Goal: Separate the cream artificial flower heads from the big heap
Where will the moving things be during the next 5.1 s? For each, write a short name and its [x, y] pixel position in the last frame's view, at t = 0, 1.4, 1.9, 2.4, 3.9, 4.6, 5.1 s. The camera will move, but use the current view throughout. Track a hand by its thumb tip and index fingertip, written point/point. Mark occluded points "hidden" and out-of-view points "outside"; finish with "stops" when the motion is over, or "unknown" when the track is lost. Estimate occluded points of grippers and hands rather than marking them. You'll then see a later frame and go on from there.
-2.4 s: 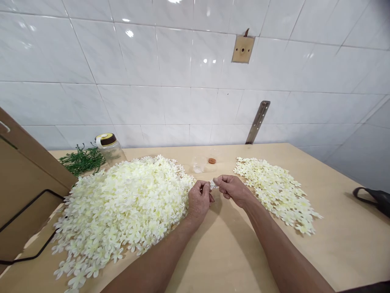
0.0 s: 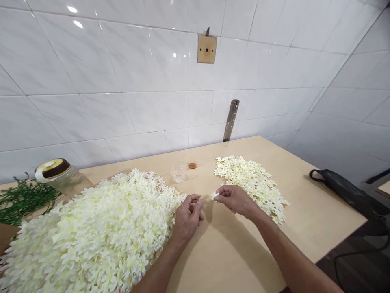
cream artificial flower head: [214, 195] [205, 203] [205, 202] [185, 195] [195, 201] [194, 196] [196, 201]
left hand: [202, 201]/[201, 201] [202, 201]/[202, 208] [203, 202]/[203, 209] [203, 201]/[201, 209] [195, 196]/[195, 208] [191, 193]/[194, 203] [194, 195]/[197, 206]
right hand: [216, 197]/[218, 199] [226, 183]/[226, 187] [248, 183]/[247, 187] [181, 195]/[181, 190] [201, 203]/[204, 212] [196, 200]/[190, 193] [200, 202]/[202, 211]

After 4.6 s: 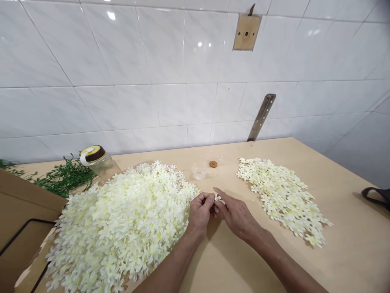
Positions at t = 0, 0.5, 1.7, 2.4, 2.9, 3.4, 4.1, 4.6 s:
cream artificial flower head: [217, 198] [218, 203] [219, 200] [220, 202] [222, 202] [220, 202] [223, 202] [224, 205]
left hand: [215, 194]/[216, 204] [218, 196]/[218, 208] [218, 196]/[219, 206] [219, 197]/[220, 208] [219, 198]/[221, 212] [220, 199]/[220, 207] [218, 197]/[220, 206] [223, 201]/[223, 209]
right hand: [219, 202]/[212, 193] [222, 204]/[223, 214] [222, 201]/[216, 201] [223, 205]/[217, 207] [224, 202]/[227, 213] [223, 202]/[227, 218] [225, 205]/[223, 199] [225, 208]/[224, 207]

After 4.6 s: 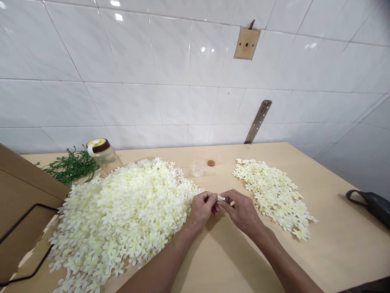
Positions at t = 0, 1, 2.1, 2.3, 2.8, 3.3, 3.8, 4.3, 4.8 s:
cream artificial flower head: [221, 199] [222, 200] [226, 184] [227, 184] [227, 185] [227, 185] hidden hidden hidden
left hand: [220, 194]/[219, 203] [221, 195]/[218, 206] [222, 198]/[221, 203] [222, 198]/[221, 203] [224, 198]/[223, 204] [224, 198]/[224, 204] [224, 199]/[223, 206] [223, 204]/[225, 206] [223, 204]/[225, 207]
right hand: [221, 201]/[220, 201] [222, 203]/[222, 205] [225, 184]/[220, 183] [223, 181]/[220, 189] [228, 182]/[222, 182] [229, 177]/[222, 188] [226, 179]/[225, 182] [236, 174]/[232, 178] [226, 183]/[225, 185]

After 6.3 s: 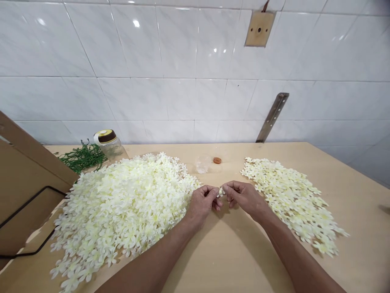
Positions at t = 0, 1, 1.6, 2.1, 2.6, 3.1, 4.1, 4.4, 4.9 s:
cream artificial flower head: [221, 191] [217, 190] [223, 195] [222, 197] [222, 195] [214, 186] [214, 190] [215, 189] [217, 188]
left hand: [220, 188]/[219, 195] [215, 186]/[215, 195] [220, 192]/[219, 199] [220, 193]/[219, 200] [218, 191]/[218, 198] [212, 182]/[212, 190] [214, 183]/[215, 193] [215, 184]/[216, 192] [218, 187]/[218, 192]
right hand: [224, 188]/[223, 193] [222, 189]/[221, 190] [209, 166]/[207, 166] unknown

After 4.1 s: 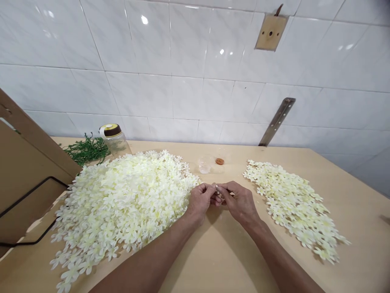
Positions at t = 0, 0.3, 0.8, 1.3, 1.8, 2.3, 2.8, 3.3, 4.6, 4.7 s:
cream artificial flower head: [217, 190] [218, 189] [220, 189] [223, 190] [220, 188] [220, 193] [218, 189] [217, 190] [223, 195] [219, 191]
left hand: [218, 183]/[217, 193] [219, 184]/[218, 192] [221, 188]/[221, 193] [222, 188]/[221, 194] [217, 187]/[217, 192] [219, 190]/[219, 196] [215, 186]/[216, 192] [217, 186]/[217, 192] [221, 191]/[221, 198] [217, 187]/[218, 195]
right hand: [219, 187]/[216, 189] [220, 188]/[219, 189] [224, 185]/[222, 193] [225, 185]/[225, 197] [229, 181]/[227, 193] [231, 180]/[229, 187] [222, 184]/[223, 185] [220, 188]/[219, 192] [222, 184]/[221, 176] [222, 184]/[223, 181]

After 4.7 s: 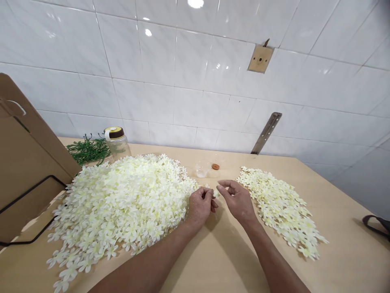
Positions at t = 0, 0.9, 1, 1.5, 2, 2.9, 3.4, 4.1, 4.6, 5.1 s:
cream artificial flower head: [216, 193] [214, 192] [214, 193] [215, 193] [214, 193] [221, 199] [217, 194] stops
right hand: [219, 186]/[219, 184] [217, 190]/[216, 194] [218, 190]/[217, 193] [218, 189]/[218, 192] [218, 190]/[216, 195] [230, 181]/[230, 189] [220, 187]/[220, 188] [217, 191]/[217, 196] [221, 190]/[218, 198] [220, 189]/[219, 198]

